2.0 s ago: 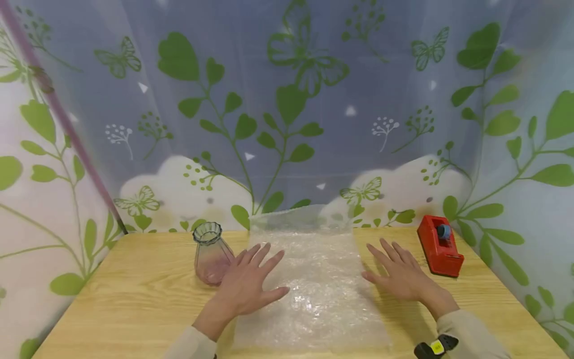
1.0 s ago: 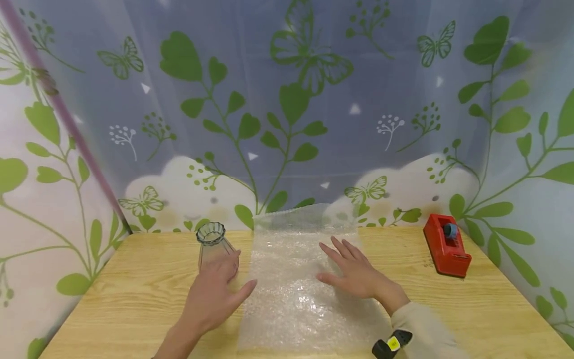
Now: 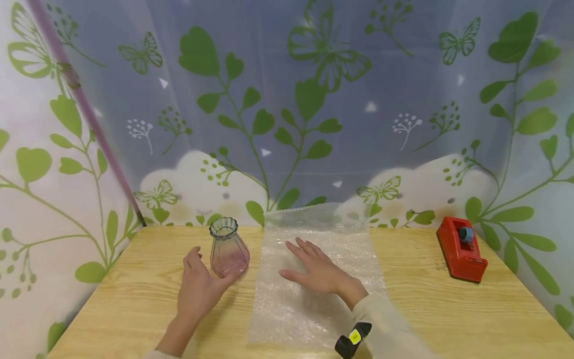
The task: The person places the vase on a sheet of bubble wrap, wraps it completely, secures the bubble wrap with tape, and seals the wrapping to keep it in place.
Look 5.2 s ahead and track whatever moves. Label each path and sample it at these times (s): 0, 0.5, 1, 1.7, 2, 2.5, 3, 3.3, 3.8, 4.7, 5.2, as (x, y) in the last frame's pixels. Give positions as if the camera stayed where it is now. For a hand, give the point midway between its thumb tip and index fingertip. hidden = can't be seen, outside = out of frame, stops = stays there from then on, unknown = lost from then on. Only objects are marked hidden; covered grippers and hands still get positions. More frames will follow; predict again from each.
pink and blue glass vase: (230, 250) (230, 250) (229, 249) (229, 249) (229, 249) (227, 243) (243, 234) (259, 234) (286, 241) (315, 265) (323, 274)
left hand: (222, 255) (223, 253) (229, 251) (234, 253) (235, 253) (231, 247) (247, 241) (260, 241) (282, 246) (301, 264) (307, 268)

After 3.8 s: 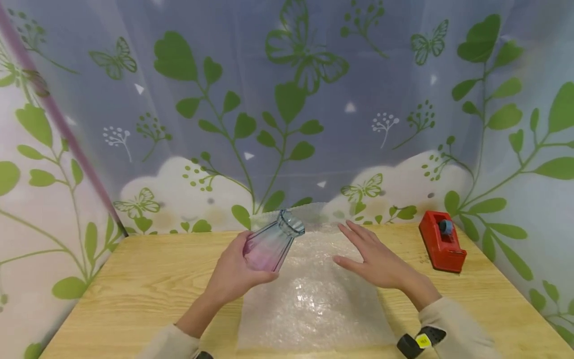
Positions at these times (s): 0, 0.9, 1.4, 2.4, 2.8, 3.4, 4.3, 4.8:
pink and blue glass vase: (271, 244) (300, 266) (308, 275) (316, 282) (316, 281) (317, 282) stops
left hand: (268, 249) (288, 266) (294, 270) (307, 273) (307, 278) (297, 277) (301, 280) (303, 279)
right hand: (335, 237) (341, 252) (329, 264) (340, 280) (342, 280) (343, 281) (333, 281) (316, 277)

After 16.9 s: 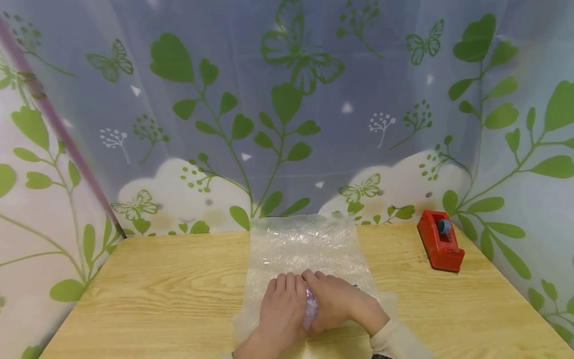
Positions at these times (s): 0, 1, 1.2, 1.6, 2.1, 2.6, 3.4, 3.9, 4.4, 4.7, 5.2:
left hand: (300, 294) (306, 305) (307, 305) (306, 303) (309, 303) (309, 301) (307, 301) (306, 302) (307, 306) stops
right hand: (305, 303) (306, 308) (305, 307) (315, 289) (311, 298) (312, 298) (307, 296) (307, 294) (306, 301) (307, 300) (304, 304)

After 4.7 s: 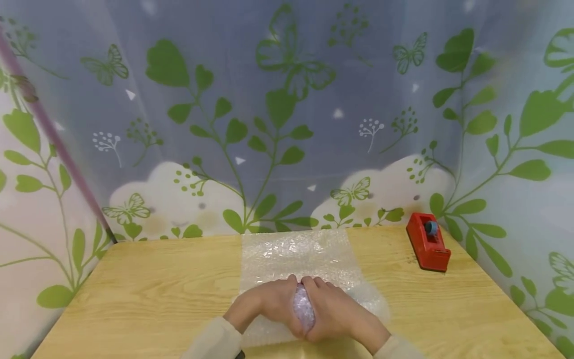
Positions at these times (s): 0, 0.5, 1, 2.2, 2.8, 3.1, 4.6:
left hand: (302, 307) (299, 309) (302, 292) (300, 303) (298, 302) (297, 305) (295, 309)

